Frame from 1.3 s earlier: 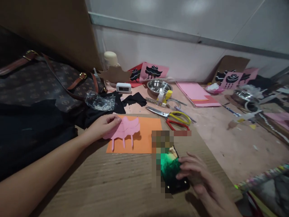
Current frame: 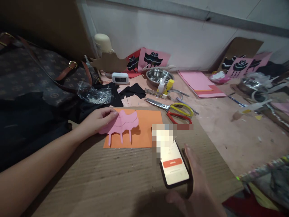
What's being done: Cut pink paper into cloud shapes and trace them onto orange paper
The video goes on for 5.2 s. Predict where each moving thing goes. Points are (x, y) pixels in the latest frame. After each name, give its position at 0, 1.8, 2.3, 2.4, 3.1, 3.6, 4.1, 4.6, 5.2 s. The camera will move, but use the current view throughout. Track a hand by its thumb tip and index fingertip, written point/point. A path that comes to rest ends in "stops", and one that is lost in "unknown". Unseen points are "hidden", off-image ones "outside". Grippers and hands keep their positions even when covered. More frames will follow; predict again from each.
pink paper cloud cutout: (121, 122) (123, 123) (125, 123) (125, 123) (125, 118) (128, 116) (129, 111) (132, 108) (132, 108)
black smartphone: (171, 157) hidden hidden hidden (207, 122) stops
left hand: (121, 114)/(117, 119) (119, 113)/(116, 120) (117, 113)/(116, 120) (117, 113)/(116, 120) (118, 107)/(119, 113) (123, 114)/(122, 114) (120, 108)/(120, 113) (121, 109)/(123, 114) (120, 108)/(119, 116)

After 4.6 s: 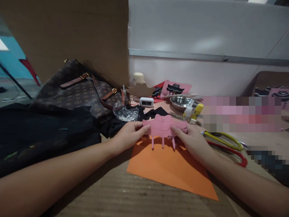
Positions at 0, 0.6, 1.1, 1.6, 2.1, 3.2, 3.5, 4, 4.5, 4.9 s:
pink paper cloud cutout: (163, 127) (164, 127) (160, 130) (159, 131) (159, 129) (159, 130) (159, 130) (159, 130) (159, 124) (161, 122)
right hand: (170, 125)/(173, 137) (174, 122)/(173, 136) (167, 129)/(171, 134) (170, 124)/(172, 133) (175, 120)/(174, 133) (177, 120)/(176, 130) (175, 121)/(176, 131) (175, 121)/(176, 130) (173, 123)/(175, 127) (173, 123)/(175, 130)

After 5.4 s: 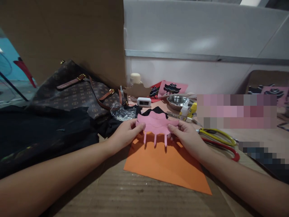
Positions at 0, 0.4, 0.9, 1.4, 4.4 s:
pink paper cloud cutout: (156, 124) (162, 145) (164, 162) (167, 174) (173, 178)
orange paper sheet: (164, 160) (164, 160) (165, 159) (168, 174) (159, 181)
left hand: (147, 124)/(141, 133) (153, 143)/(155, 126) outside/(172, 173) (176, 214)/(176, 189) outside/(186, 208)
right hand: (166, 124)/(167, 128) (169, 122)/(167, 120) (163, 136)/(156, 129) (161, 156)/(148, 150) (205, 111)/(183, 138)

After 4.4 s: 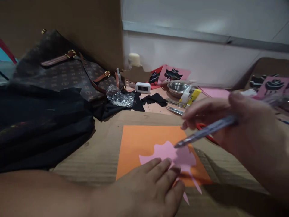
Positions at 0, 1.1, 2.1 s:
purple-grey pen: (217, 127) (203, 131) (222, 131)
left hand: (177, 206)/(181, 183) (165, 148)/(164, 146) (160, 145)/(162, 145)
right hand: (217, 88)/(187, 119) (198, 116)/(194, 154) (230, 99)/(243, 128)

